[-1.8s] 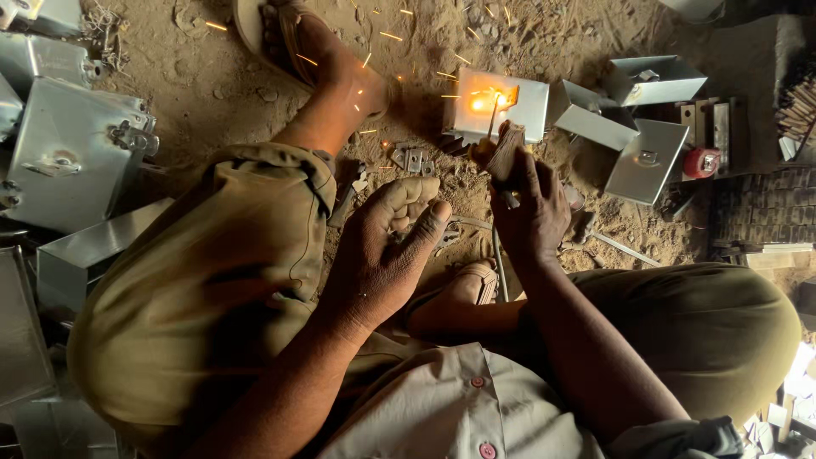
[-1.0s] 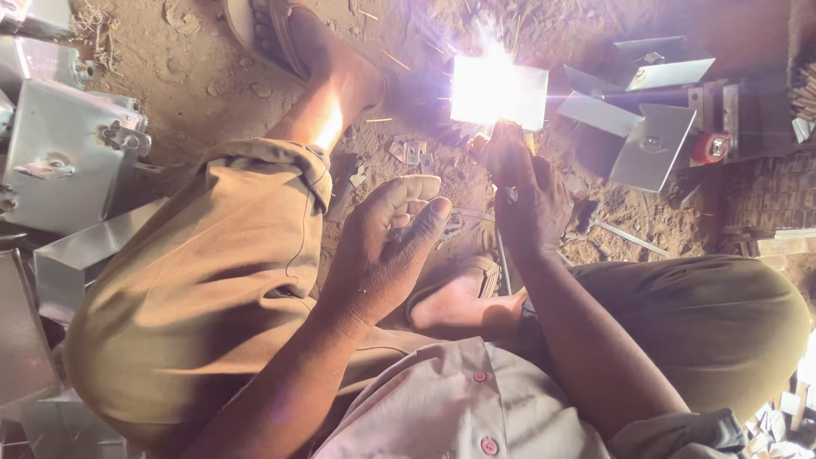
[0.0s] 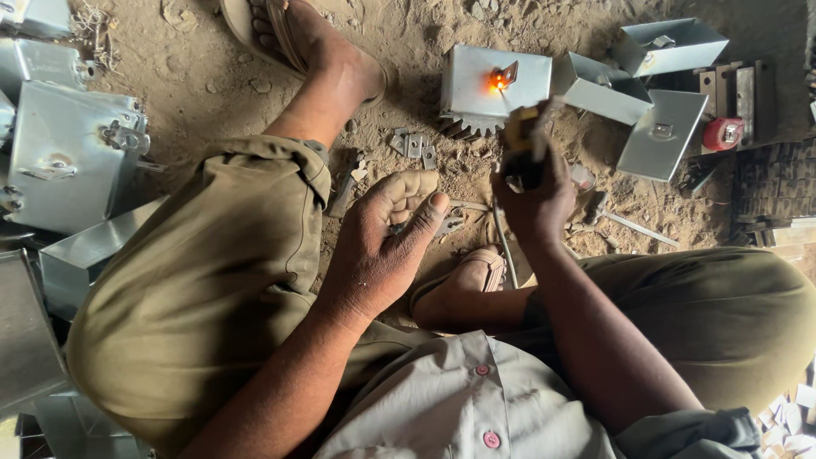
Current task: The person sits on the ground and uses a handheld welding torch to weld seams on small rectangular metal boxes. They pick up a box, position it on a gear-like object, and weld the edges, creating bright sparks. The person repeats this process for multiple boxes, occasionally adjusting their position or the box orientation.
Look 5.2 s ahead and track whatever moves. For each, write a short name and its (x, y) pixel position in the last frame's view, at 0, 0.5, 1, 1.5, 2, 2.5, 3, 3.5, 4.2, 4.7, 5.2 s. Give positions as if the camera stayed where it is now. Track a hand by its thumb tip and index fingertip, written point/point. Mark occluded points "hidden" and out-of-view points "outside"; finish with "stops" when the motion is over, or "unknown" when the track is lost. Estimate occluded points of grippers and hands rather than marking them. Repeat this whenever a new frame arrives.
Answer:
yellow and black welding electrode holder with glove: (525, 140) (593, 153) (571, 134) (573, 135) (579, 135) (561, 133) (574, 124) (555, 127) (560, 128) (555, 128) (719, 188)
left hand: (440, 203)/(435, 181) (442, 206)/(438, 190) (435, 219)/(423, 209) (430, 227)/(416, 218) (424, 228)/(413, 214) (425, 226)/(413, 215) (422, 223)/(411, 211) (425, 219)/(413, 206) (423, 218)/(411, 204) (420, 220)/(406, 207) (419, 197)/(403, 180)
right hand: (499, 177)/(536, 137) (565, 158)/(596, 139) (551, 138)/(568, 124) (556, 137)/(581, 109) (548, 140)/(568, 112) (540, 136)/(560, 118) (543, 153)/(612, 103) (520, 158)/(590, 97) (523, 157)/(598, 85) (540, 148)/(605, 108) (723, 190)/(719, 172)

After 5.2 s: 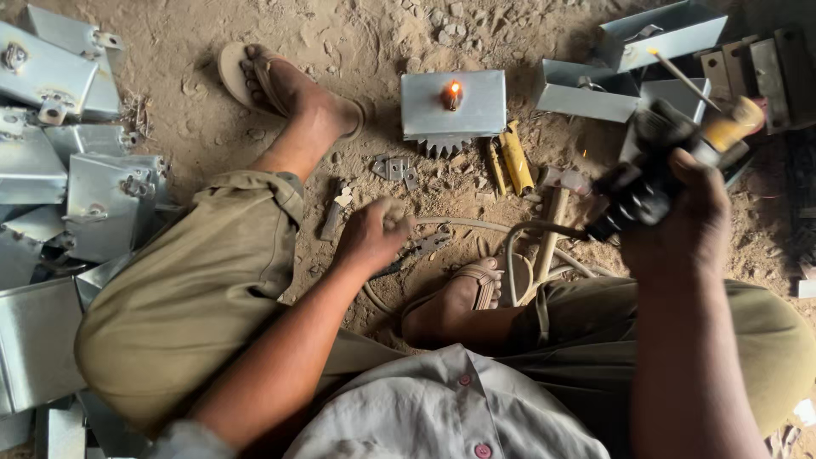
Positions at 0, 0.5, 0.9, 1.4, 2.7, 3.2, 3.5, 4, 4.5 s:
yellow and black welding electrode holder with glove: (673, 166) (662, 205) (677, 181) (662, 191) (554, 87) (514, 78) (509, 80) stops
small metal tab with hole: hidden hidden hidden (408, 167) (440, 54) (450, 53) (450, 53) (451, 55) hidden
left hand: (411, 218)/(399, 204) (405, 173)/(402, 147) (398, 168)/(399, 166) (406, 183)/(401, 160) (432, 54)/(438, 45) (432, 40)/(446, 19) (433, 31)/(441, 7) (435, 30)/(433, 13) (437, 42)/(432, 42)
right hand: (674, 167)/(671, 149) (661, 196)/(657, 171) (664, 182)/(669, 160) (650, 185)/(653, 163) (522, 117)/(568, 65) (483, 111)/(540, 33) (479, 116)/(531, 38) (481, 121)/(528, 44) (486, 117)/(519, 43)

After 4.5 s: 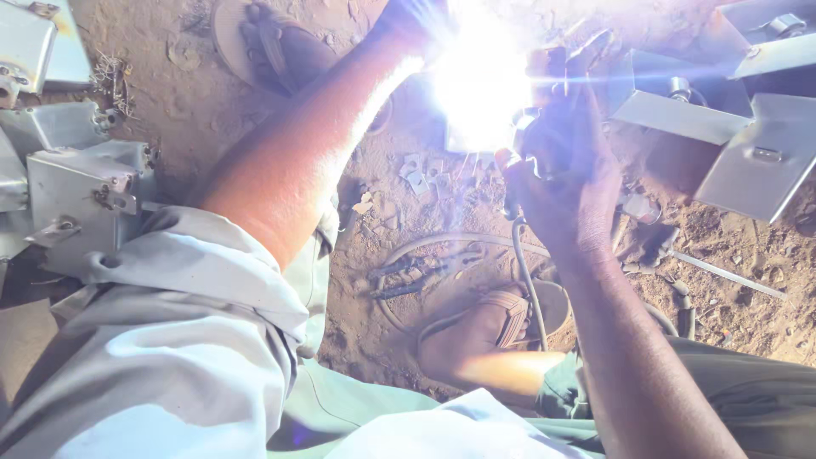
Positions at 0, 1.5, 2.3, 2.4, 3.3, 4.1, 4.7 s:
yellow and black welding electrode holder with glove: (542, 117) (477, 151) (475, 151) (473, 151) (527, 159) (497, 147) (487, 146)
left hand: (452, 31)/(445, 31) outside/(458, 23) (452, 1)/(436, 1) outside/(435, 2) (347, 32)/(331, 46) (340, 27)/(328, 46) (341, 27)/(331, 47)
right hand: (507, 154)/(566, 66) (467, 195)/(496, 137) (477, 199)/(490, 137) (483, 197)/(489, 134) (472, 196)/(533, 137) (468, 189)/(518, 129) (467, 178)/(502, 122)

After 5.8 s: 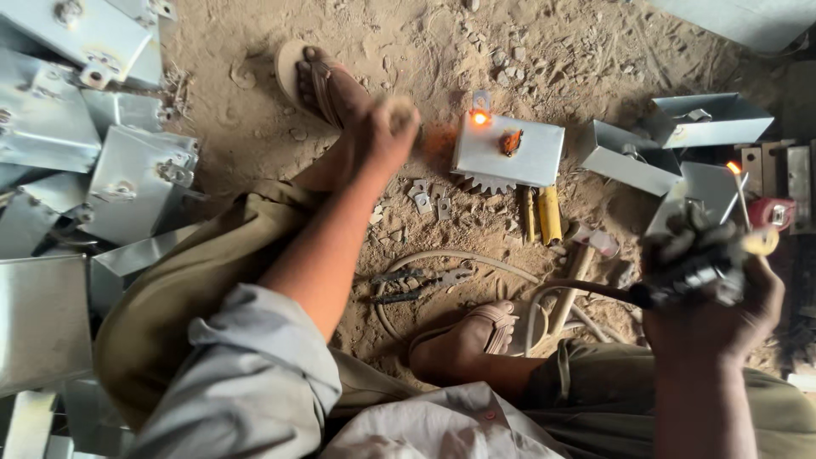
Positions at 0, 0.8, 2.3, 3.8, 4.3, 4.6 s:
yellow and black welding electrode holder with glove: (704, 265) (707, 294) (619, 233) (615, 231) (617, 224) (604, 222)
left hand: (416, 111)/(409, 108) (440, 215)/(448, 197) (540, 200)/(529, 202) (531, 200)/(524, 195) (542, 194)/(529, 198) (546, 200)/(535, 202)
right hand: (764, 252)/(724, 218) (752, 284)/(714, 258) (580, 246)/(664, 212) (585, 253)/(627, 223) (575, 241)/(654, 206) (563, 241)/(640, 210)

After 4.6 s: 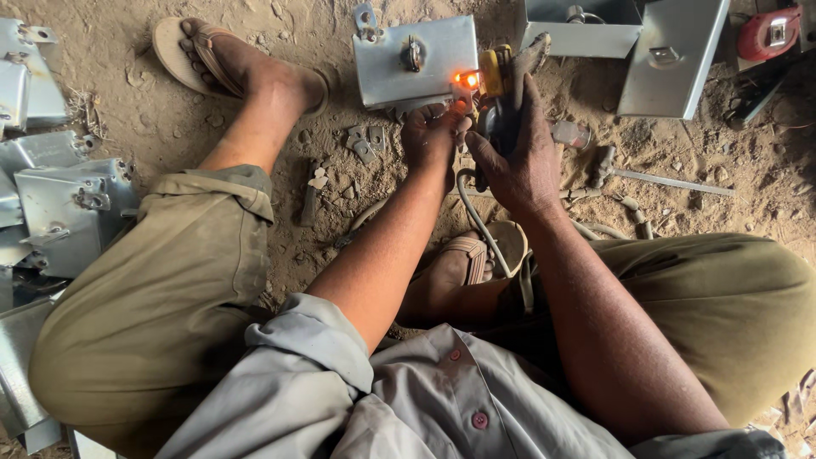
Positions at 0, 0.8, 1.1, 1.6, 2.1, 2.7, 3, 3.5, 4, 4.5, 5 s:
yellow and black welding electrode holder with glove: (500, 102) (495, 100) (496, 104) (486, 122) (459, 133) (461, 132) (460, 127) (463, 127) (460, 129) (464, 115) (615, 81)
small metal tab with hole: (462, 97) (462, 101) (462, 104) (445, 81) stops
left hand: (459, 104)/(451, 111) (467, 120)/(458, 124) (463, 131)/(462, 130) (400, 223)/(392, 217) (439, 277)/(430, 271) (437, 286)/(427, 262) (433, 287)/(429, 266) (436, 285)/(429, 260) (437, 286)/(428, 265) (429, 276)/(421, 255) (387, 225)/(381, 215)
right hand: (467, 137)/(531, 75) (465, 141)/(524, 75) (467, 144)/(525, 79) (477, 156)/(501, 95) (478, 166)/(473, 110) (472, 167)/(473, 111) (471, 159)/(475, 110) (471, 157)/(473, 107) (471, 159)/(471, 107) (471, 149)/(479, 90) (581, 103)/(610, 68)

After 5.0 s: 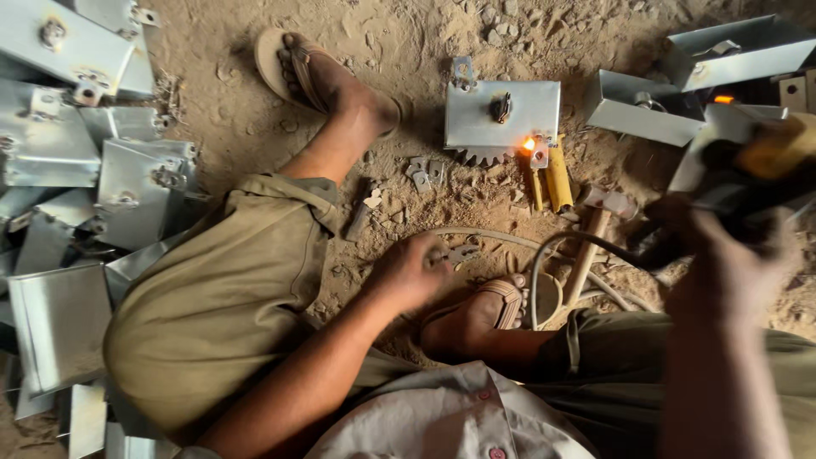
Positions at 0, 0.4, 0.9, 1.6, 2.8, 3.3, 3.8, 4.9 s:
yellow and black welding electrode holder with glove: (727, 191) (745, 239) (754, 213) (734, 196) (698, 190) (680, 212) (715, 208) (762, 247)
rectangular metal box: (502, 115) (502, 115) (502, 115) (502, 115) outside outside outside outside
small metal tab with hole: (463, 70) (463, 70) (463, 70) (463, 70) outside outside hidden hidden
small metal tab with hole: (539, 153) (539, 153) (539, 153) (539, 153) outside outside outside outside
black-handled pliers: (449, 256) (449, 256) (452, 251) (420, 77) (492, 18) outside outside (479, 276)
left hand: (445, 266)/(440, 254) (411, 256)/(412, 240) (423, 268)/(422, 240) (397, 119)/(396, 114) (465, 84)/(454, 68) outside outside (462, 274)/(465, 231)
right hand: (687, 203)/(723, 177) (738, 223)/(763, 212) (710, 218)/(749, 189) (703, 201)/(725, 184) (671, 196)/(700, 176) (659, 197)/(672, 184) (672, 178)/(671, 169) (755, 235)/(748, 230)

